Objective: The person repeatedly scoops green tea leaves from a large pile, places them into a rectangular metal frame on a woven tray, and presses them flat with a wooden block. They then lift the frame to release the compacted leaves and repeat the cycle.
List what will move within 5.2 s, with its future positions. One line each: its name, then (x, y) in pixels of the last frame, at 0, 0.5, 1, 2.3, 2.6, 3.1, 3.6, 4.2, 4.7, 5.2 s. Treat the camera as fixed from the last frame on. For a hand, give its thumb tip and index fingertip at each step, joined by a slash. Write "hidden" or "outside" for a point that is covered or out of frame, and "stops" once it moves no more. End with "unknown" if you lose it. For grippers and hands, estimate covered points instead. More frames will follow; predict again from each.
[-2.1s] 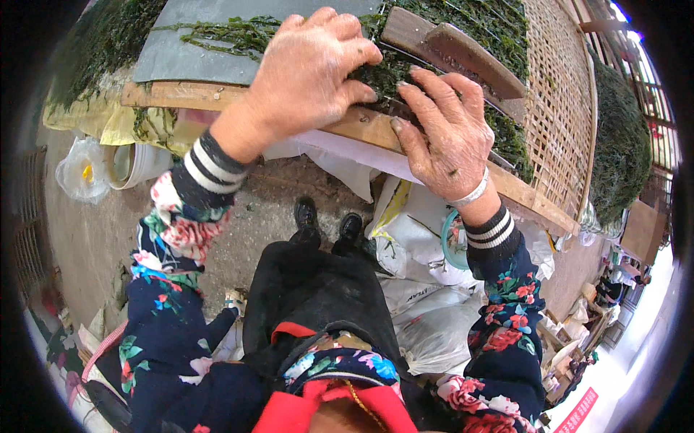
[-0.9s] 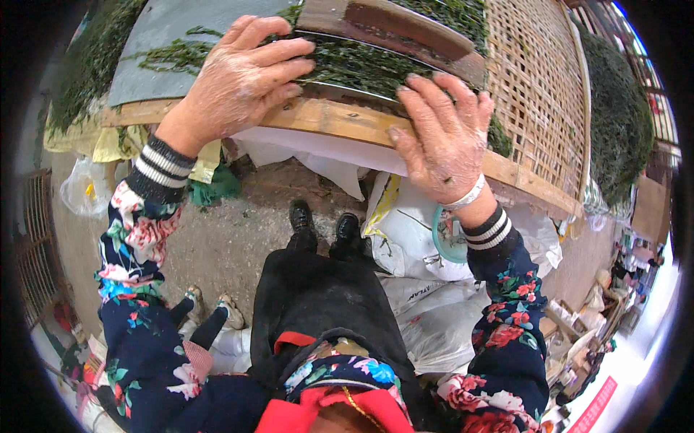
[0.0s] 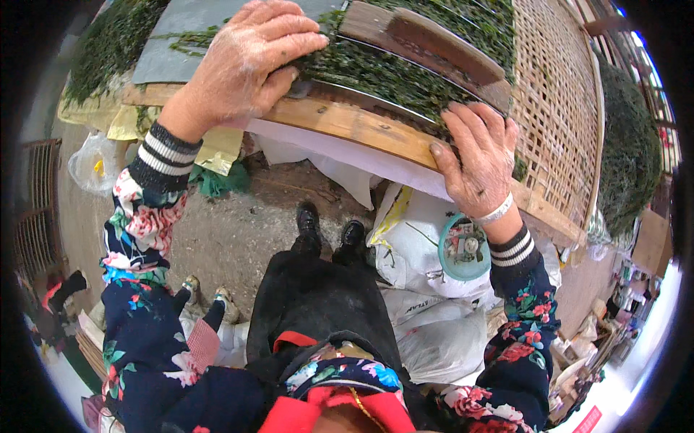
loose bunch of green leaf strands: (201, 41) (201, 41) (201, 41) (201, 41) (201, 41) (201, 41) (201, 41) (201, 41) (201, 41) (273, 41)
left hand: (281, 63)/(322, 39) (293, 66)/(317, 47) (290, 66)/(324, 47) (412, 140)/(435, 109) (423, 134)/(436, 102) (381, 126)/(401, 92) (263, 92)/(267, 59) (294, 122)/(299, 96) (381, 136)/(347, 118) (378, 128)/(343, 116)
right hand: (436, 147)/(446, 114) (355, 114)/(352, 79) (355, 105)/(354, 70) (476, 165)/(488, 132) (467, 162)/(472, 128) (440, 149)/(451, 113) (356, 113)/(346, 64) (339, 97)/(325, 67) (291, 72)/(302, 6) (317, 39)/(312, 23)

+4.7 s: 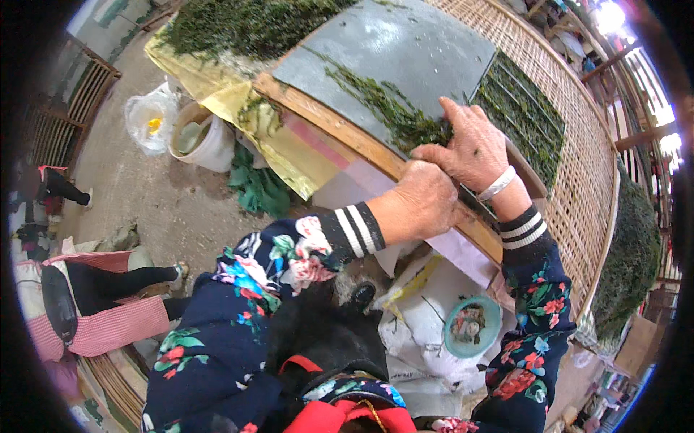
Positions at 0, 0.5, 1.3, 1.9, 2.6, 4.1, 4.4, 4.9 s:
loose bunch of green leaf strands: (399, 114) (412, 122) (461, 169) (474, 186) (494, 195) hidden hidden hidden
left hand: (459, 222)/(435, 199) (458, 215)/(434, 197) (456, 206)/(444, 191) (437, 177)/(446, 154) (458, 196)/(476, 176) (497, 238)/(515, 219) (503, 258)/(526, 233) (502, 262)/(512, 238)
right hand: (420, 152)/(444, 103) (443, 133)/(446, 120) (476, 175)/(471, 162) (512, 227)/(515, 218) (525, 229)/(533, 216) (519, 257)/(526, 237) (527, 256)/(546, 231) (551, 238)/(557, 224)

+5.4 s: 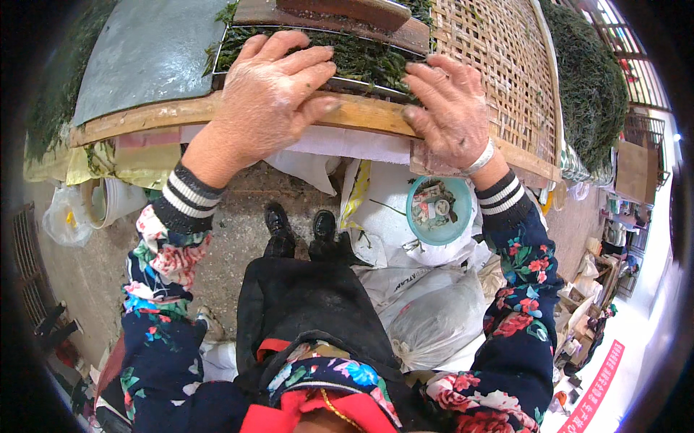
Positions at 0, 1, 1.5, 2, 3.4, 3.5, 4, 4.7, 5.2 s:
left hand: (327, 101)/(335, 66) (266, 94)/(266, 57) (255, 99)/(252, 53) (246, 94)/(247, 53) (310, 112)/(323, 59) (312, 113)/(326, 60) (343, 116)/(357, 66) (337, 97)/(372, 71) (356, 83)/(389, 48)
right hand: (412, 109)/(411, 80) (328, 88)/(323, 67) (289, 89)/(283, 64) (408, 118)/(404, 91) (395, 107)/(401, 73) (399, 113)/(406, 76) (385, 112)/(395, 74) (434, 91)/(444, 72) (418, 94)/(432, 78)

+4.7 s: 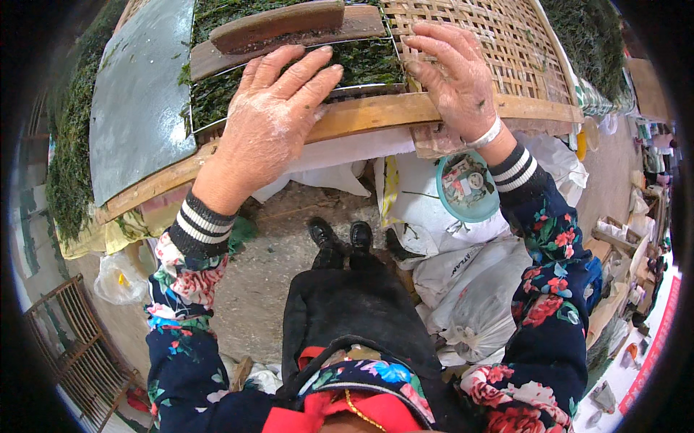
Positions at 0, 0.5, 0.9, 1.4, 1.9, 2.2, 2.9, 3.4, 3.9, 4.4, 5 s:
wooden pressing block with handle: (284, 35) (284, 35) (303, 23) (315, 70) (314, 71) (296, 37) (313, 77) (308, 75) (299, 88) (265, 21) (123, 105)
left hand: (315, 109)/(334, 74) (324, 92)/(338, 47) (300, 28)/(295, 3) (305, 77)/(300, 55) (311, 74)/(303, 55) (293, 52)/(275, 31) (308, 86)/(305, 64) (301, 89)/(296, 64) (315, 92)/(308, 75) (265, 44)/(236, 28) (282, 130)/(276, 107)
right hand: (407, 69)/(407, 47) (393, 78)/(400, 57) (448, 89)/(456, 70) (441, 92)/(451, 72) (419, 88)/(421, 64) (419, 82)/(417, 44) (455, 119)/(448, 75) (451, 116)/(449, 73) (455, 120)/(449, 79) (467, 113)/(460, 77) (468, 121)/(460, 81)

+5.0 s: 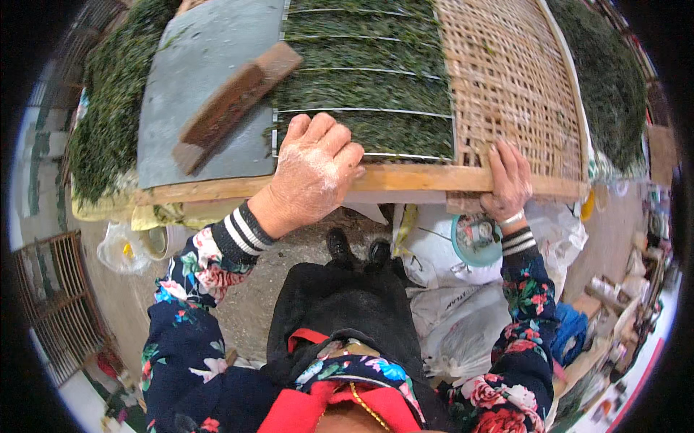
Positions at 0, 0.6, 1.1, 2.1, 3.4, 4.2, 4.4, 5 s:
rectangular metal frame with dividers: (363, 60) (363, 60) (363, 60) (355, 44) outside outside outside (525, 46)
left hand: (349, 168)/(352, 150) (328, 138)/(328, 124) (276, 117)/(284, 89) (345, 141)/(363, 62) (278, 93)/(291, 28) (277, 132)/(279, 70) (271, 129)/(270, 66) (482, 126)/(513, 105)
right hand: (492, 183)/(493, 150) (481, 191)/(488, 146) (480, 192)/(487, 147) (488, 135)/(468, 107) (386, 149)/(387, 95) (329, 6)/outside (340, 79)/(343, 31) (523, 201)/(536, 188)

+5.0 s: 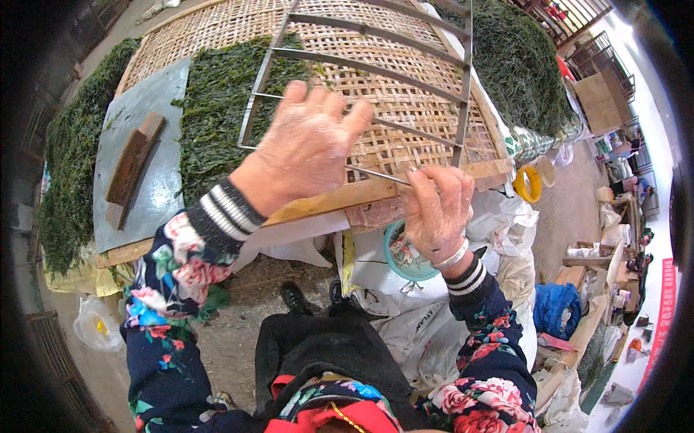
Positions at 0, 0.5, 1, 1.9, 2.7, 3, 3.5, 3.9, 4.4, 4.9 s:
wooden pressing block with handle: (133, 168) (133, 168) (133, 168) (133, 168) (133, 168) (133, 168) (133, 172) (147, 151) (254, 125) (262, 120)
rectangular metal frame with dividers: (371, 54) (384, 91) (382, 97) (385, 100) (372, 89) stops
grey metal sheet: (141, 152) (141, 152) (141, 152) (141, 152) (141, 152) (141, 152) (137, 166) (151, 143) (245, 119) (244, 113)
left hand: (338, 140)/(360, 110) (404, 178)/(394, 137) (374, 182)/(385, 170) (372, 186)/(381, 173) (278, 217)/(277, 197) (119, 217)/(104, 207) (106, 201)/(111, 209) (104, 198)/(109, 199) (178, 166)/(182, 170) (245, 147)/(225, 118)
right hand: (408, 194)/(411, 176) (445, 177)/(443, 167) (441, 170)/(440, 159) (462, 137)/(464, 131) (363, 100)/(349, 88) (250, 215)/(230, 195) (202, 214)/(209, 207) (234, 201)/(235, 201) (341, 189)/(342, 171) (322, 225)/(322, 202)

